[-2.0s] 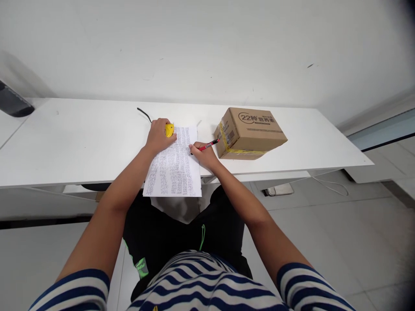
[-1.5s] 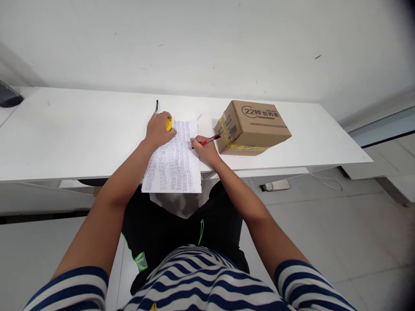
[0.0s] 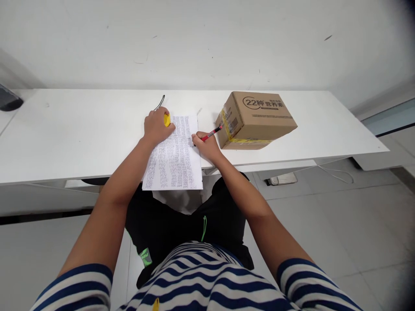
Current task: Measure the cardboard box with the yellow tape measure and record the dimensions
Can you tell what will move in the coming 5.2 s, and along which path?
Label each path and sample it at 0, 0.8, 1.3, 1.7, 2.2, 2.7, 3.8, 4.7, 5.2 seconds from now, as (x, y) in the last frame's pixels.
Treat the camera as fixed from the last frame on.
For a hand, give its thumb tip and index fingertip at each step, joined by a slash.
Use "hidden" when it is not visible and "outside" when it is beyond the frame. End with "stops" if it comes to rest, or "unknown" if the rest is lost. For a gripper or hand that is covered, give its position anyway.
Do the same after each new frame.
yellow tape measure: (167, 120) (157, 115) (227, 152) (269, 170) (303, 173) (300, 174) (316, 133) (253, 147) (283, 159)
red and black pen: (207, 136) (176, 136) stops
cardboard box: (255, 119) (255, 119) (255, 119) (255, 119) (238, 133) (280, 145) stops
left hand: (171, 126)/(169, 116) (167, 120)/(158, 108) (243, 153)/(222, 131) (286, 153)/(273, 132) (237, 141)/(243, 122) (324, 166)/(266, 179) (234, 129)/(212, 140) (253, 102)/(237, 109) (313, 107)/(284, 108)
right hand: (193, 135)/(201, 143) (188, 136)/(185, 119) (205, 167)/(217, 138) (253, 173)/(261, 163) (300, 191)/(286, 159) (289, 196)/(287, 156) (309, 140)/(316, 114) (261, 152)/(264, 138) (253, 167)/(289, 147)

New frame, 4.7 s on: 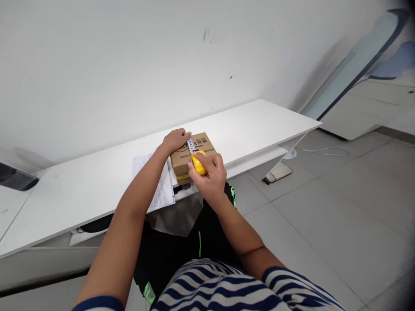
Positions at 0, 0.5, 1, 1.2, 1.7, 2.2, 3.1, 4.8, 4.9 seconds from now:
yellow tape measure: (198, 162) (210, 165) (246, 169) (252, 168) (245, 171) (210, 163) (215, 129) (134, 154) (134, 155)
cardboard box: (192, 155) (192, 155) (193, 157) (190, 152) (191, 152) (185, 154) (185, 154) (205, 139) (207, 139)
left hand: (192, 135)/(186, 141) (204, 134)/(195, 137) (202, 166)/(196, 142) (196, 152)/(195, 142) (186, 175)/(175, 160) (205, 167)/(194, 177) (180, 149)/(172, 161) (137, 150)/(134, 150) unknown
right hand: (192, 166)/(190, 157) (196, 176)/(210, 157) (236, 174)/(257, 166) (244, 171)/(256, 165) (240, 173)/(247, 168) (207, 167)/(213, 152) (213, 129)/(213, 119) (181, 160)/(182, 152) (177, 161)/(176, 156)

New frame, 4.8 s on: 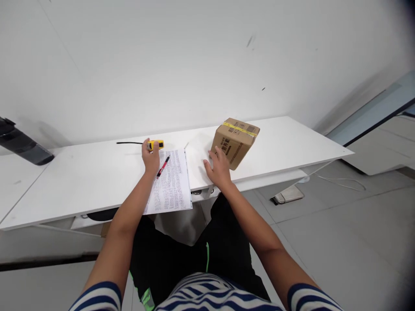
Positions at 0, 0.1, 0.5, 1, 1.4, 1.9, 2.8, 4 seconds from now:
yellow tape measure: (155, 145) (154, 146) (152, 149) (165, 151) (170, 152) stops
red and black pen: (163, 167) (163, 167) (165, 165) (194, 164) (192, 165) (192, 165) stops
right hand: (204, 160)/(205, 153) (198, 160)/(196, 155) (172, 164)/(169, 164) (186, 157)/(182, 166) (179, 166)/(187, 173) (180, 168)/(188, 173) stops

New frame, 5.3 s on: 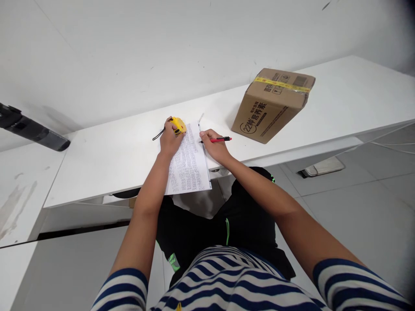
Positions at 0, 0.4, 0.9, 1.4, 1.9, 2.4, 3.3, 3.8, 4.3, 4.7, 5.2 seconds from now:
red and black pen: (216, 140) (215, 141) (215, 141) (215, 140) (215, 141) (213, 143) (208, 145) (208, 145) (207, 145) (201, 146) (187, 155)
right hand: (199, 131)/(202, 140) (198, 133)/(200, 140) (197, 133)/(200, 140) (197, 132)/(200, 140) (197, 132)/(200, 141) (195, 136)/(198, 147) (197, 142)/(196, 138) (197, 143)/(196, 138) (197, 143)/(196, 138) (197, 144)/(193, 133) (195, 142)/(193, 131)

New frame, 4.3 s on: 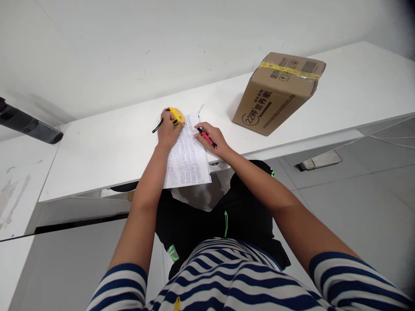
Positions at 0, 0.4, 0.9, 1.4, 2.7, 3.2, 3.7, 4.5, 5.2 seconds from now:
yellow tape measure: (176, 117) (176, 116) (176, 116) (175, 117) (174, 114) (170, 115) (163, 84) (316, 152) (307, 57)
red and black pen: (207, 137) (200, 139) (185, 150) stops
left hand: (184, 124)/(173, 119) (185, 124)/(173, 119) (184, 125)/(173, 119) (184, 125)/(173, 119) (180, 123)/(170, 116) (177, 122)/(167, 117) (175, 92)/(155, 91) (316, 142)/(262, 144) (199, 85)/(191, 103)
right hand: (196, 135)/(195, 130) (196, 136)/(191, 124) (194, 134)/(192, 123) (194, 134)/(192, 124) (267, 112)/(311, 87) unknown

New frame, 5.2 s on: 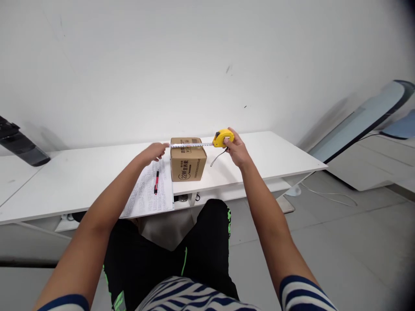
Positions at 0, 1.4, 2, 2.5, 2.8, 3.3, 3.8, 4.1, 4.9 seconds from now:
yellow tape measure: (224, 138) (190, 162) (211, 174) (234, 172) (229, 171) (208, 189) (216, 172) (203, 178) (221, 152)
cardboard box: (188, 159) (188, 159) (184, 156) (199, 166) (196, 167) (192, 170) (190, 168) (182, 164) (182, 164)
left hand: (171, 142)/(165, 151) (188, 137)/(181, 141) (208, 156)/(202, 159) (185, 170)/(178, 156) (183, 178)/(173, 165) (189, 166)/(186, 163) (187, 170)/(180, 161) (194, 174)/(188, 185) (181, 157)/(170, 163)
right hand: (224, 139)/(225, 129) (182, 164)/(191, 152) (200, 173)/(213, 168) (241, 175)/(235, 169) (239, 170)/(229, 165) (220, 193)/(213, 177) (226, 171)/(221, 164) (210, 184)/(209, 165) (222, 147)/(224, 146)

